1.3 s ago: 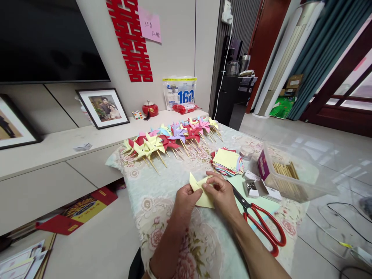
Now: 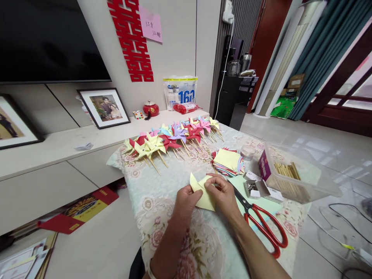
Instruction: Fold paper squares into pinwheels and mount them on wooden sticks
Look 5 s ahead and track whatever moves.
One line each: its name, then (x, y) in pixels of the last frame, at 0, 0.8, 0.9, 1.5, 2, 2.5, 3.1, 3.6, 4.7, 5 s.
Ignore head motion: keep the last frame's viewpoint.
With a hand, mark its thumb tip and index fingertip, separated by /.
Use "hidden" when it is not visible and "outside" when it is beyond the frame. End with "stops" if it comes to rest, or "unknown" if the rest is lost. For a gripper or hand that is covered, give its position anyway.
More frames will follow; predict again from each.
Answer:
yellow paper pinwheel: (202, 192) (202, 188) (203, 188) (203, 190) (204, 193) (203, 193) (206, 188) (198, 191) (191, 183) (193, 181)
left hand: (205, 191)/(207, 187) (204, 188)/(204, 183) (205, 188)/(204, 183) (204, 188)/(205, 183) (183, 175)/(197, 184) (201, 190)/(203, 188) (202, 188)/(205, 184) (200, 186)/(199, 182) (193, 181)/(191, 177) (193, 182)/(193, 177)
right hand: (206, 182)/(206, 183) (203, 187)/(207, 170) (204, 187)/(207, 171) (210, 188)/(209, 166) (215, 187)/(209, 168) (211, 187)/(208, 167) (210, 182)/(217, 164) (211, 184)/(209, 173) (197, 201)/(191, 203) (195, 198)/(195, 204)

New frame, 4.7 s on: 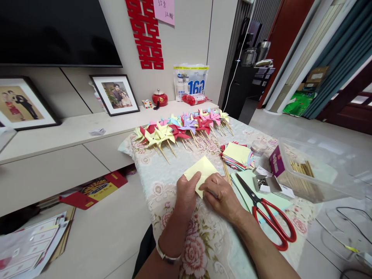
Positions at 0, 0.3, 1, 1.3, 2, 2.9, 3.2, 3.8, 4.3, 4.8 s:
yellow paper pinwheel: (201, 174) (203, 171) (205, 172) (205, 173) (206, 173) (211, 184) stops
left hand: (203, 171)/(201, 168) (203, 172)/(203, 168) (207, 175)/(206, 171) (208, 176)/(208, 172) (207, 177)/(203, 173) (211, 183)/(205, 176) (211, 184)/(206, 177) (213, 183)/(208, 174) (213, 184)/(208, 175) (212, 185)/(204, 174)
right hand: (206, 190)/(200, 192) (205, 188)/(204, 193) (209, 184)/(211, 189) (210, 183)/(212, 189) (214, 179)/(216, 184) (213, 184)/(216, 163) (214, 185)/(216, 163) (216, 179)/(218, 162) (216, 179)/(218, 162) (213, 183)/(218, 163)

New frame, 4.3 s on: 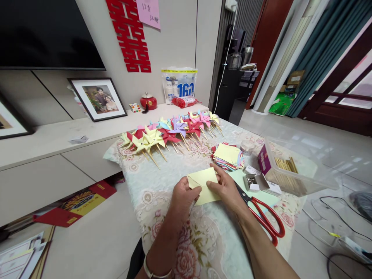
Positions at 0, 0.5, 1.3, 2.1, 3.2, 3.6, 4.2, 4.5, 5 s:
yellow paper pinwheel: (204, 185) (204, 185) (202, 183) (193, 181) (195, 181) stops
left hand: (203, 187)/(199, 178) (204, 188)/(195, 177) (204, 184)/(203, 177) (193, 181)/(193, 174) (198, 184)/(197, 179) (199, 186)/(199, 181) stops
right hand: (206, 182)/(209, 164) (204, 186)/(209, 165) (202, 183)/(207, 166) (212, 178)/(210, 170) (201, 190)/(203, 195) (203, 188)/(206, 194) (205, 189)/(207, 193) (204, 188)/(207, 193) (205, 184)/(209, 190)

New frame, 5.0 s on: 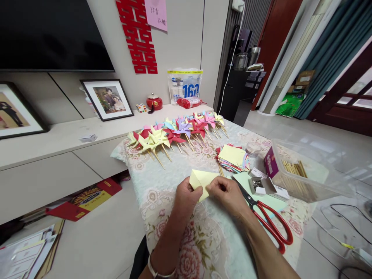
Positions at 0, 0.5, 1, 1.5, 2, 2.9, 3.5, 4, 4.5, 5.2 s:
yellow paper pinwheel: (202, 182) (203, 197) (207, 198) (211, 185) (209, 184) (198, 183) (197, 185) (199, 187) stops
left hand: (203, 189)/(202, 180) (198, 200)/(201, 187) (204, 202)/(209, 190) (203, 175)/(201, 174) (213, 185)/(210, 181) (198, 183)/(198, 182) (200, 187)/(200, 184) (202, 189)/(204, 186) stops
right hand: (209, 186)/(214, 192) (208, 191)/(205, 170) (208, 200)/(203, 171) (213, 187)/(216, 162) (211, 184)/(216, 162) (209, 188)/(202, 188) (205, 193)/(206, 197) (207, 192)/(209, 197) stops

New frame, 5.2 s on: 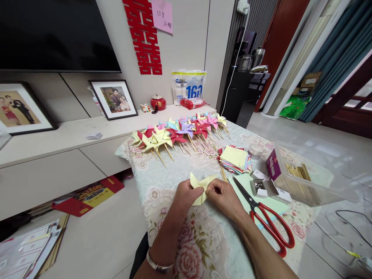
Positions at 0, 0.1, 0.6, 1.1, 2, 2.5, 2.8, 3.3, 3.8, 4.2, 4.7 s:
yellow paper pinwheel: (201, 187) (201, 187) (202, 190) (204, 200) (212, 185) (209, 184) (201, 185) (197, 184) (198, 185) (200, 187) (201, 187)
left hand: (205, 190)/(206, 187) (205, 190)/(205, 187) (202, 192)/(204, 190) (202, 200)/(203, 199) (211, 178)/(210, 179) (213, 184)/(211, 180) (203, 183)/(203, 180) (199, 183)/(200, 182) (202, 186)/(203, 184) (205, 188)/(206, 184) (205, 189)/(205, 186)
right hand: (209, 192)/(211, 196) (209, 192)/(210, 196) (219, 177)/(218, 169) (206, 198)/(205, 169) (216, 185)/(219, 161) (212, 183)/(216, 163) (217, 179)/(219, 166) (210, 189)/(204, 189) (209, 192)/(207, 195) (211, 190)/(210, 195) (212, 190)/(211, 195)

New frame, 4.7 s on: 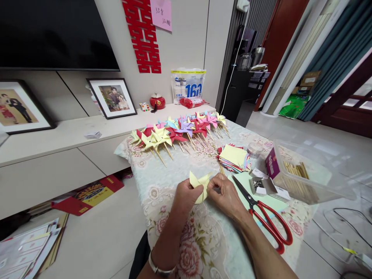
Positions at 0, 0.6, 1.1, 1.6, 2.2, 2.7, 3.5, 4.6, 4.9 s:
yellow paper pinwheel: (201, 185) (201, 186) (197, 178) (201, 163) (197, 160) (198, 161) hidden (203, 166) (201, 165)
left hand: (205, 188)/(205, 185) (204, 189)/(204, 186) (199, 177)/(198, 179) (202, 164)/(200, 167) (200, 161)/(200, 162) (200, 162)/(201, 162) unknown
right hand: (211, 188)/(211, 194) (211, 189)/(211, 194) (216, 177)/(215, 177) (243, 177)/(241, 182) (266, 184)/(262, 190) (262, 187)/(257, 187) (225, 173)/(225, 178) (214, 170)/(210, 173) (213, 168)/(209, 172)

